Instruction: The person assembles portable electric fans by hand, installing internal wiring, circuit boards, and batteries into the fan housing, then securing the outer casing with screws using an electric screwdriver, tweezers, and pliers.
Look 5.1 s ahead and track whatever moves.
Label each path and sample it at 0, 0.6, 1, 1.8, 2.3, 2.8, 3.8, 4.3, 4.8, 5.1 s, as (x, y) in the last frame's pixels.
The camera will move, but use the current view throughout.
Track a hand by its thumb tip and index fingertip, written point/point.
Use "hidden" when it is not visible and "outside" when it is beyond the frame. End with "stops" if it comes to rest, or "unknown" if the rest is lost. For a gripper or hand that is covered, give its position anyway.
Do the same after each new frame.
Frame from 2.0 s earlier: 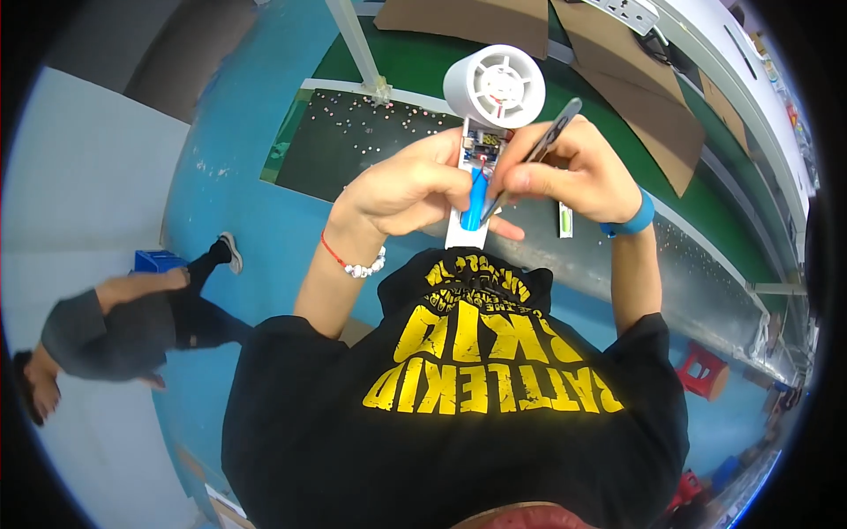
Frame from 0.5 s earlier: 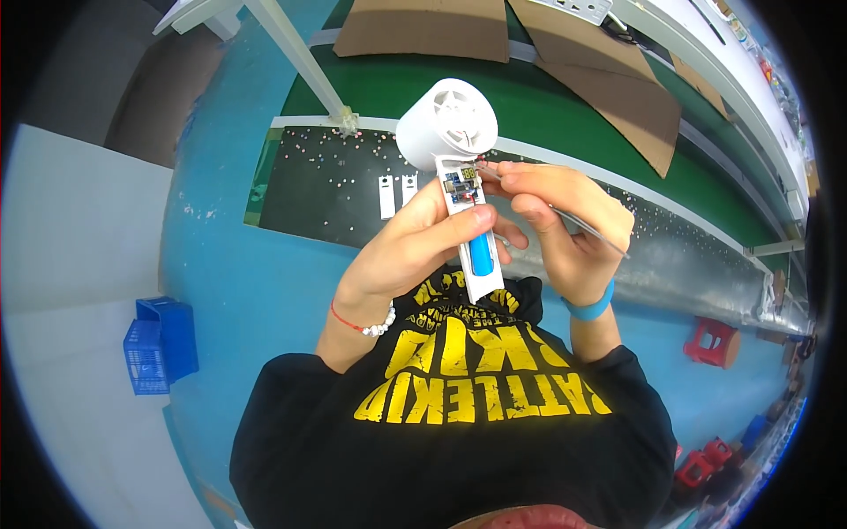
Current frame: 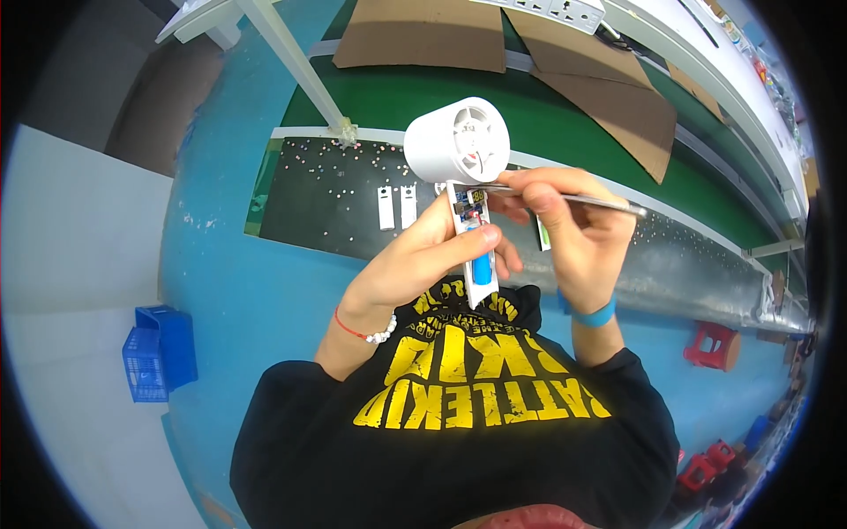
white handheld fan with blue battery: (468, 201) (468, 201) (461, 204) (446, 218) (437, 223) (446, 223) (453, 222) (400, 222) (343, 263) (351, 242)
metal tweezers: (556, 197) (539, 181) (544, 184) (512, 195) (533, 210) (549, 230) (555, 222) (551, 202) (500, 214) (500, 214)
left hand: (495, 234)/(513, 209) (487, 232)/(515, 201) (461, 233)/(512, 199) (452, 246)/(491, 213) (433, 250)/(495, 217) (433, 246)/(504, 224) (435, 240)/(514, 234) (413, 238)/(434, 208) (333, 254)/(360, 251) (312, 236)/(370, 225)
right hand: (526, 189)/(519, 175) (529, 174)/(510, 172) (536, 176)/(516, 173) (496, 193)/(487, 189) (532, 211)/(520, 201) (541, 246)/(530, 222) (531, 231)/(524, 216) (528, 185)/(524, 176) (458, 226)/(452, 211) (415, 216)/(431, 200)

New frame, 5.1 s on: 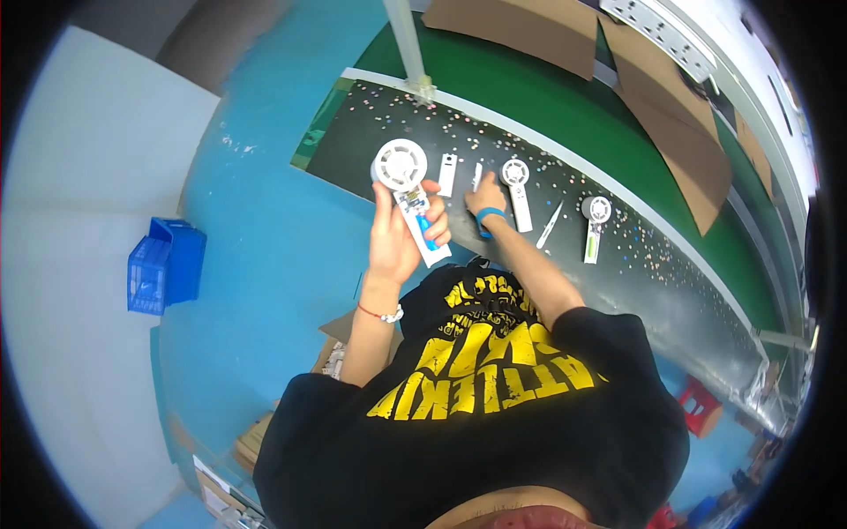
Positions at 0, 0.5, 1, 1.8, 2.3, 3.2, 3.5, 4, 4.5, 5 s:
white handheld fan with blue battery: (413, 200) (455, 150) (485, 143) (503, 156) (506, 160) (631, 242) (642, 298) (581, 272) (579, 249) (476, 334)
white plastic handle cover: (476, 177) (528, 167) (555, 180) (577, 203) (564, 204) (653, 278) (650, 329) (594, 345) (607, 277) (608, 279)
left hand: (373, 184)/(438, 188) (417, 136)/(476, 133) (452, 134)/(514, 123) (512, 177)/(524, 137) (528, 190)/(468, 89) (637, 242)/(639, 205) (655, 284)/(661, 274) (599, 263)/(598, 249) (603, 252)/(589, 247) (492, 347)/(498, 337)
right hand: (466, 190)/(486, 179) (492, 184)/(507, 160) (493, 184)/(520, 156) (511, 212)/(531, 184) (511, 227)/(532, 184) (598, 277)/(641, 269) (604, 319)/(641, 326) (586, 332)/(587, 336) (583, 279)/(608, 297) (382, 361)/(381, 358)

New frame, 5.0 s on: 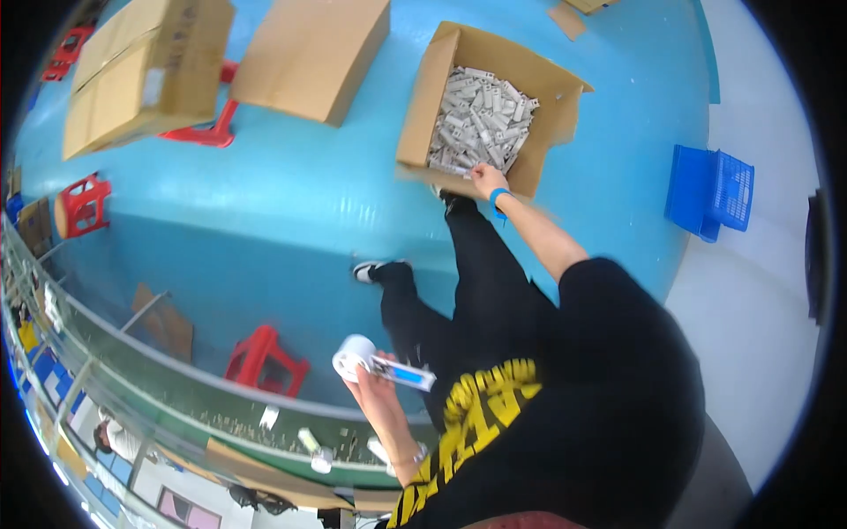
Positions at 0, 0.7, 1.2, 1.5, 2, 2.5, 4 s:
white handheld fan with blue battery: (377, 365) (437, 328) (321, 406) (259, 483) (248, 521) outside outside
white plastic handle cover: hidden (477, 144) (337, 357) (251, 513) (249, 520) outside outside
left hand: (354, 369)/(347, 355) (418, 327)/(410, 325) (297, 419)/(289, 391) (250, 497)/(238, 473) (256, 528)/(247, 515) outside outside
right hand: (470, 172)/(471, 171) (483, 151)/(484, 138) (342, 376)/(280, 290) outside/(205, 481) (260, 515)/(235, 523) outside outside

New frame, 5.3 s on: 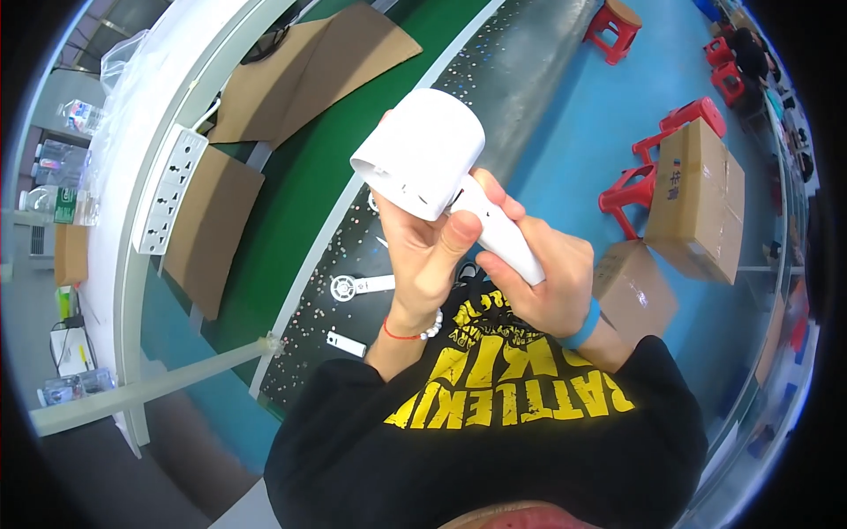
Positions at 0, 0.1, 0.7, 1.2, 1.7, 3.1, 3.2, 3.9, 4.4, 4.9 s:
white handheld fan with blue battery: (454, 190) (443, 190) (441, 195) (367, 254) (388, 313) hidden hidden hidden (321, 374) hidden
metal tweezers: (383, 242) (383, 242) (383, 242) (383, 242) (383, 242) (383, 242) (383, 242) (383, 242) (383, 242) (405, 257)
white plastic handle cover: (347, 344) (347, 344) (347, 344) (347, 344) (339, 349) (275, 406) (273, 413) (273, 411) (376, 271) (330, 319)
white plastic handle cover: (500, 231) (491, 228) (479, 234) (401, 280) (410, 316) hidden hidden hidden (326, 374) hidden
white handheld fan with green battery: (394, 204) (394, 204) (394, 204) (394, 204) (394, 204) (334, 324) (332, 327) (319, 345) (302, 373) (292, 380)
left hand: (478, 209)/(449, 142) (459, 212)/(434, 146) (484, 195)/(379, 111) (342, 249)/(334, 200) (377, 333)/(363, 339) (333, 336)/(349, 313) (334, 338)/(347, 314) (330, 343)/(329, 321) (321, 381)/(280, 381) (281, 418)/(284, 366)
right hand: (481, 251)/(505, 226) (471, 254)/(498, 232) (479, 249)/(486, 261) (438, 235)/(424, 275) (412, 303)/(423, 312) (377, 338)/(345, 316) (380, 342)/(347, 319) (376, 347)/(365, 337) (427, 219)/(426, 205) (405, 244)/(387, 234)

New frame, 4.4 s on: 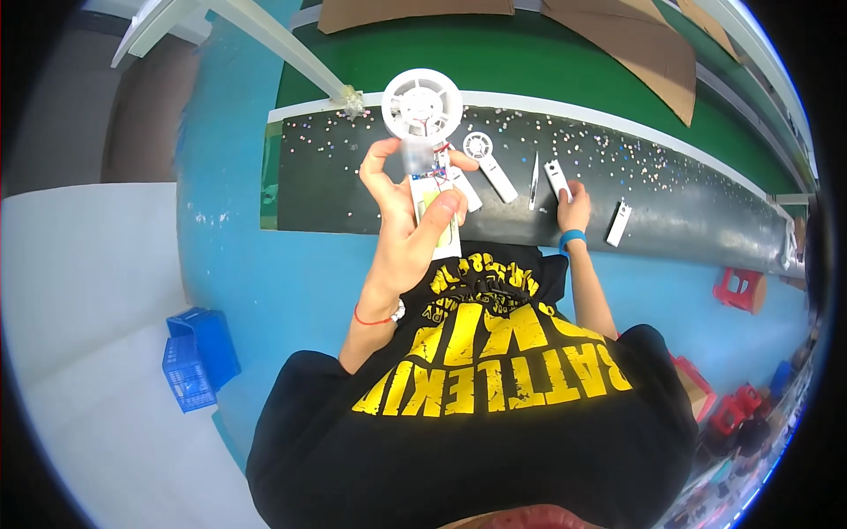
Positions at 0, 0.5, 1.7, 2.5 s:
metal tweezers: (533, 180) (526, 188) (471, 185) (477, 207)
white plastic handle cover: (559, 183) (544, 172) stops
white handheld fan with green battery: (429, 161) (412, 152) (345, 118) (328, 100)
left hand: (453, 193)/(407, 141) (389, 174)/(447, 138) (326, 143)/(387, 78) (338, 134)/(374, 66)
right hand: (562, 189)/(571, 183) (529, 180)/(529, 158) (522, 150)/(482, 173) (489, 173)/(471, 229)

